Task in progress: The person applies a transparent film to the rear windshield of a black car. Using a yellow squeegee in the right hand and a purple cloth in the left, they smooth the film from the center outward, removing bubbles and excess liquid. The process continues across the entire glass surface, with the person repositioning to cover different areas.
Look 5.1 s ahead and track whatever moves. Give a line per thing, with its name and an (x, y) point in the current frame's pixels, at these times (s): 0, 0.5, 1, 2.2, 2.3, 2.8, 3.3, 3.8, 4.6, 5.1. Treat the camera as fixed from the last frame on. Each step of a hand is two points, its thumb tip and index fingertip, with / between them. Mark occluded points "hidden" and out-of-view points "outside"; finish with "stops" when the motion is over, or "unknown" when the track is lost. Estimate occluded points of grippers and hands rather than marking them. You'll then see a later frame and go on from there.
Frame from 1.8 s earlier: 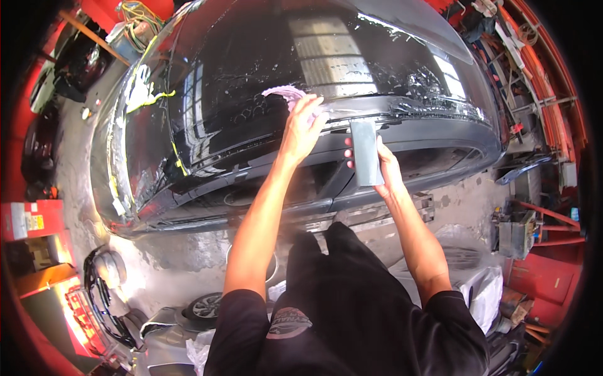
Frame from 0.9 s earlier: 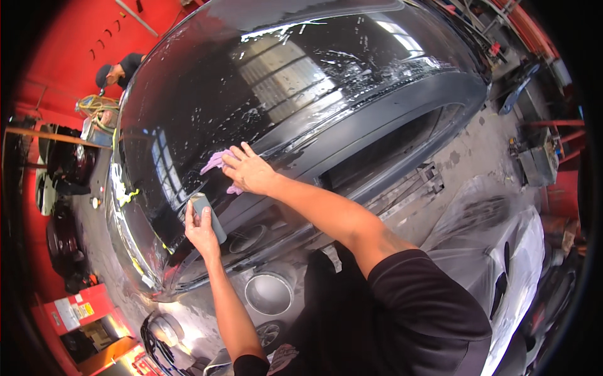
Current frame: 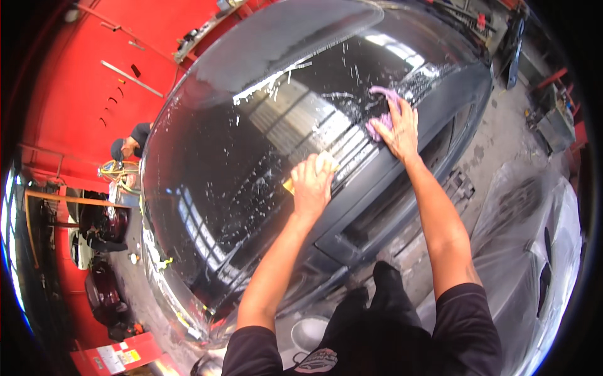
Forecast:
purple cloth: (383, 115) (387, 121) (387, 117) (389, 121) (387, 121) (391, 121) (393, 120) stops
yellow and gray squeegee block: (312, 173) (308, 182) (291, 200) (320, 157) (327, 142) (319, 158) (308, 177) (310, 181) (338, 135) (365, 106)
left hand: (329, 178)/(328, 159) (324, 193)/(327, 176) (310, 206)/(314, 187) (331, 171)/(339, 154) (342, 156)/(349, 140) (329, 168)/(339, 151) (314, 187)/(326, 171) (323, 183)/(335, 168) (341, 153)/(349, 136) (372, 121)/(380, 103)
right hand: (375, 121)/(390, 100) (387, 123)/(398, 103) (391, 122)/(393, 116) (391, 117)/(395, 113) (391, 117)/(394, 112) (395, 115)/(396, 111) (397, 113)/(397, 108) (399, 114)/(400, 107) stops

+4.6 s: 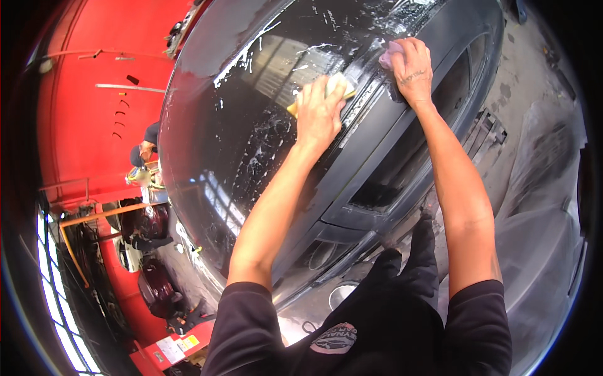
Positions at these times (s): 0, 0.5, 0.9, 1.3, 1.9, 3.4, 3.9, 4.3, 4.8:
yellow and gray squeegee block: (324, 94) (350, 54) (342, 65) (299, 146) (316, 109) (301, 152) (285, 174) (303, 135) (312, 109)
left hand: (334, 113)/(337, 92) (364, 69)/(367, 47) (359, 78)/(361, 55) (317, 147)/(321, 124) (329, 117)/(334, 95) (312, 161)/(319, 141) (301, 167)/(305, 148) (316, 141)/(318, 121) (326, 119)/(328, 99)

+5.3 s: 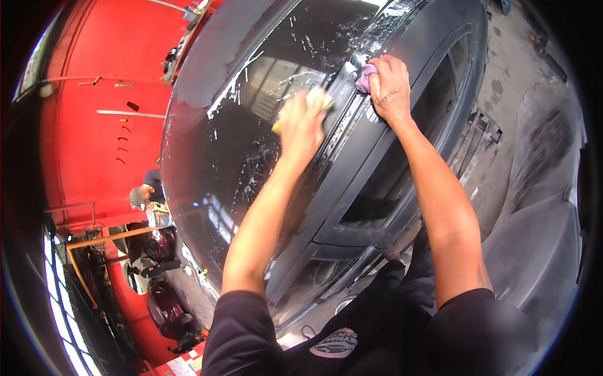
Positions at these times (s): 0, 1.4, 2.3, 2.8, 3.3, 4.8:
purple cloth: (367, 78) (359, 75) (360, 77) (366, 75) (371, 73) (378, 69)
yellow and gray squeegee block: (305, 109) (328, 89) (308, 118) (299, 127) (282, 175) (287, 194)
left hand: (319, 118)/(320, 99) (335, 108)/(342, 86) (318, 133)/(325, 111) (312, 139)/(315, 118) (296, 180)/(297, 162) (302, 195)/(304, 179)

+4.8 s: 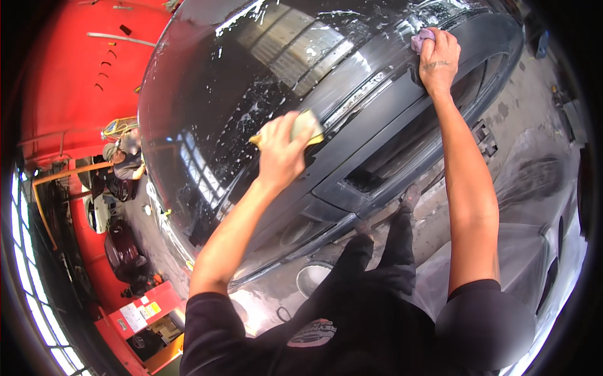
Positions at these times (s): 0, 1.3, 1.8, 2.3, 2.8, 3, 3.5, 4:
purple cloth: (423, 39) (415, 40) (412, 41) (422, 39) (428, 36) (435, 34) (417, 39) (410, 42)
yellow and gray squeegee block: (292, 132) (358, 58) (365, 56) (321, 79) (288, 123) (306, 120) (323, 99) (351, 53)
left hand: (307, 137)/(319, 118) (366, 80)/(378, 63) (377, 74)/(386, 55) (338, 90)/(340, 66) (307, 126)/(302, 102) (319, 131)/(323, 105) (333, 116)/(338, 89) (362, 67)/(369, 42)
right hand: (427, 39)/(427, 29) (420, 39)/(418, 27) (420, 38)/(418, 27) (426, 37)/(424, 26) (433, 33)/(431, 24) (436, 32)/(435, 25) (416, 36)/(417, 28) (410, 40)/(409, 32)

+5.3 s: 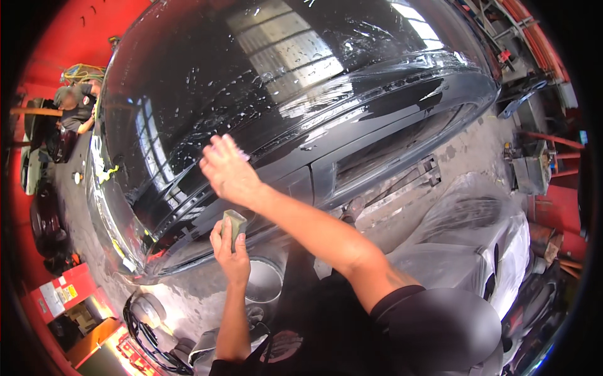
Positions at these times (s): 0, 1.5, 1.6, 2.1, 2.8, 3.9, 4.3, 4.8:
purple cloth: (237, 154) (368, 59) (369, 60) (396, 59) (458, 57) (469, 70) (469, 72) (474, 74)
yellow and gray squeegee block: (234, 228) (320, 167) (323, 161) (364, 112) (410, 63) (436, 55) (451, 52) (459, 53)
left hand: (238, 237)/(226, 219) (322, 176)/(319, 150) (325, 173)/(324, 147) (366, 124)/(368, 99) (410, 75)/(421, 62) (434, 66)/(445, 59) (449, 63)/(458, 57) (457, 62)/(466, 57)
right hand: (215, 174)/(207, 158) (361, 74)/(367, 46) (374, 77)/(378, 54) (397, 75)/(406, 59) (456, 66)/(468, 57) (462, 72)/(473, 73) (467, 74)/(472, 75) (469, 74)/(476, 73)

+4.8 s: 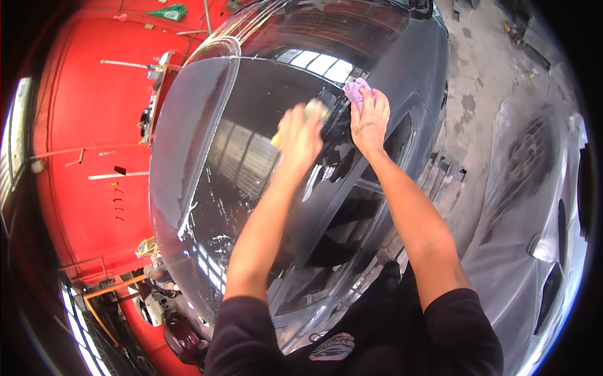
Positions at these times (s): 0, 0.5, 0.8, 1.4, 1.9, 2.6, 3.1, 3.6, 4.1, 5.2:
yellow and gray squeegee block: (303, 121) (306, 117) (304, 103) (308, 106) (300, 133) (311, 107) (307, 125) (314, 97) (310, 95) (300, 134)
left hand: (313, 132)/(315, 111) (316, 126)/(318, 106) (318, 104)/(319, 86) (319, 114)/(323, 94) (314, 130)/(318, 108) (323, 114)/(326, 93) (321, 124)/(325, 103) (329, 106)/(333, 87) (321, 104)/(323, 84) (314, 135)/(318, 112)

